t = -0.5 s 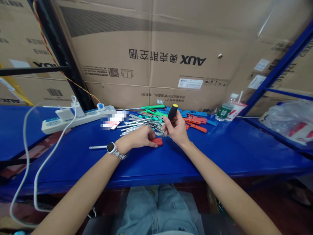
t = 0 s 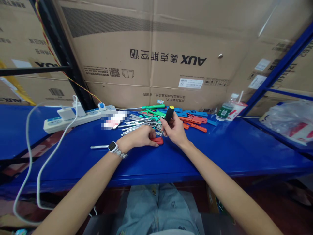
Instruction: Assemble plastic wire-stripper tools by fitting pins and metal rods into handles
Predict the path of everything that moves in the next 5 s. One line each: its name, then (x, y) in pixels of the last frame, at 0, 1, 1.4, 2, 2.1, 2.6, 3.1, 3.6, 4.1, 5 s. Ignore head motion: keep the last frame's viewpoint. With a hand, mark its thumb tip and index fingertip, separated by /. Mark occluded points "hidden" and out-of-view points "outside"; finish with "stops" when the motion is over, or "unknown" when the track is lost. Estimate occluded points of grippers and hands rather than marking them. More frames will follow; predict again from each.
left hand: (160, 145)/(154, 142) (175, 110)/(172, 110) (176, 107)/(166, 105) (174, 103)/(169, 109) (172, 103)/(175, 109) (173, 103)/(176, 110) (175, 105)/(178, 112) (172, 104)/(171, 109) (156, 131)/(157, 128) (161, 141)/(160, 139)
right hand: (159, 120)/(165, 120) (157, 122)/(161, 120) (156, 123)/(167, 124) (154, 124)/(163, 121) (156, 123)/(160, 121) (158, 123)/(162, 120) (158, 124)/(162, 120) (156, 125)/(160, 122) (155, 125)/(160, 122) (158, 123)/(157, 122)

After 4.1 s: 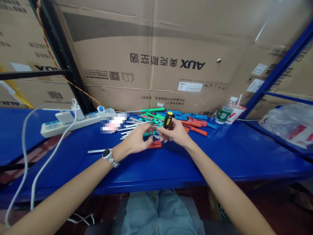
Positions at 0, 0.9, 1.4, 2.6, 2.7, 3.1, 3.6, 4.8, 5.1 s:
black and yellow screwdriver: (166, 124) (162, 122) (164, 122) (181, 133) (182, 136) (182, 139) (183, 147) stops
red plastic tool with metal rod: (149, 146) (149, 144) (148, 143) (154, 145) (155, 145) (149, 146) (153, 122) (158, 110) (164, 110)
left hand: (156, 135)/(157, 132) (161, 145)/(160, 143) (161, 146)/(160, 143) (168, 147)/(166, 143) (168, 147)/(166, 141) (154, 150)/(152, 145) (155, 125)/(158, 119) (152, 110)/(154, 109) (152, 117)/(155, 114)
right hand: (155, 130)/(160, 125) (158, 127)/(158, 126) (157, 127)/(159, 126) (177, 129)/(183, 135) (180, 134)/(186, 140) (178, 135)/(183, 138) (163, 127)/(161, 121) (167, 110)/(166, 107) (164, 120)/(164, 118)

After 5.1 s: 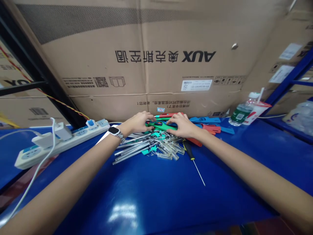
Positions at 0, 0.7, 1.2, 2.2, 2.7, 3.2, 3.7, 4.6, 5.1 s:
blue plastic handle half: hidden hidden (161, 124) (163, 127) (164, 134) (162, 161) (160, 180) stops
blue plastic handle half: hidden hidden hidden hidden (179, 122) (164, 147) (160, 157) (139, 191) (158, 144)
left hand: (152, 127)/(155, 122) (151, 120)/(151, 121) (148, 117)/(149, 116) (163, 131)/(162, 122) (161, 138)/(162, 130) (158, 162)/(160, 152) (157, 135)/(158, 128) (143, 159)/(142, 150) (145, 131)/(145, 128)
right hand: (167, 130)/(167, 126) (168, 130)/(163, 118) (172, 126)/(171, 125) (174, 129)/(173, 131) (179, 122)/(175, 120) (168, 126)/(160, 119) (162, 151)/(163, 149) (157, 155)/(157, 150) (167, 129)/(167, 124)

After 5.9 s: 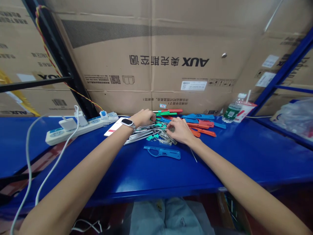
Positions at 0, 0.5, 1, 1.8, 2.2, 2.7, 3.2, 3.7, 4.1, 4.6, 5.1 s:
metal rod with wired mechanism: hidden (148, 119) (148, 126) (148, 135) (151, 143) (153, 144) (152, 145) (153, 147) (146, 150) stops
left hand: (151, 122)/(154, 122) (154, 119)/(156, 117) (152, 125)/(155, 123) (151, 133)/(151, 136) (151, 145)/(150, 147) (151, 146)/(150, 148) (149, 148)/(148, 148) (151, 147)/(150, 147) (160, 155)/(161, 156) (164, 157)/(163, 157) (165, 156)/(166, 153)
right hand: (167, 130)/(168, 131) (168, 126)/(169, 129) (160, 138)/(164, 129) (164, 140)/(166, 139) (164, 146)/(172, 149) (162, 147)/(171, 151) (160, 150)/(170, 152) (160, 152)/(170, 153) (164, 152)/(168, 154) (166, 150)/(169, 152) (169, 153)/(170, 154)

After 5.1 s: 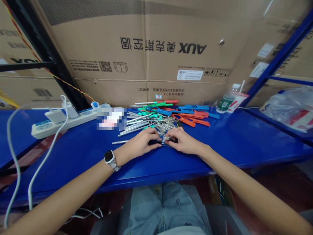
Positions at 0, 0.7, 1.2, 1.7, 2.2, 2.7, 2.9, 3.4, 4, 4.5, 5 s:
left hand: (161, 145)/(163, 142) (161, 143)/(159, 139) (161, 144)/(159, 140) (160, 143)/(159, 137) (161, 143)/(161, 141) (160, 143)/(159, 139) (160, 143)/(159, 139) (161, 141)/(160, 139) (159, 144)/(161, 143) (161, 142)/(159, 138) (161, 138)/(160, 140)
right hand: (165, 142)/(166, 143) (162, 139)/(163, 139) (164, 140)/(165, 138) (166, 139)/(165, 136) (166, 139)/(165, 136) (166, 140)/(163, 138) (168, 140)/(162, 138) stops

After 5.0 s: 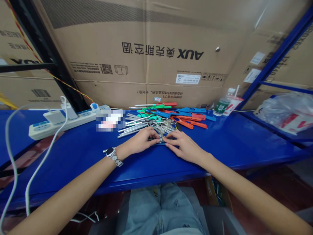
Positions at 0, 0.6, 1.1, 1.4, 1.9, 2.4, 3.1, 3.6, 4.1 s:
blue plastic handle half: (161, 142) (161, 143) (161, 143) (161, 144) (161, 143) (157, 142) (155, 143) stops
left hand: (161, 140)/(159, 141) (159, 140)/(160, 142) (158, 139)/(159, 142) (158, 141)/(158, 142) (159, 146)/(162, 138) (150, 143)/(153, 140) (151, 139)/(152, 143) (149, 139)/(151, 142) (149, 144)/(151, 142)
right hand: (166, 144)/(161, 142) (163, 142)/(162, 141) (163, 141)/(162, 142) (164, 144)/(161, 144) (164, 146)/(161, 142) (167, 145)/(161, 141) (156, 140)/(154, 140) (156, 139)/(155, 142) (157, 142)/(156, 144)

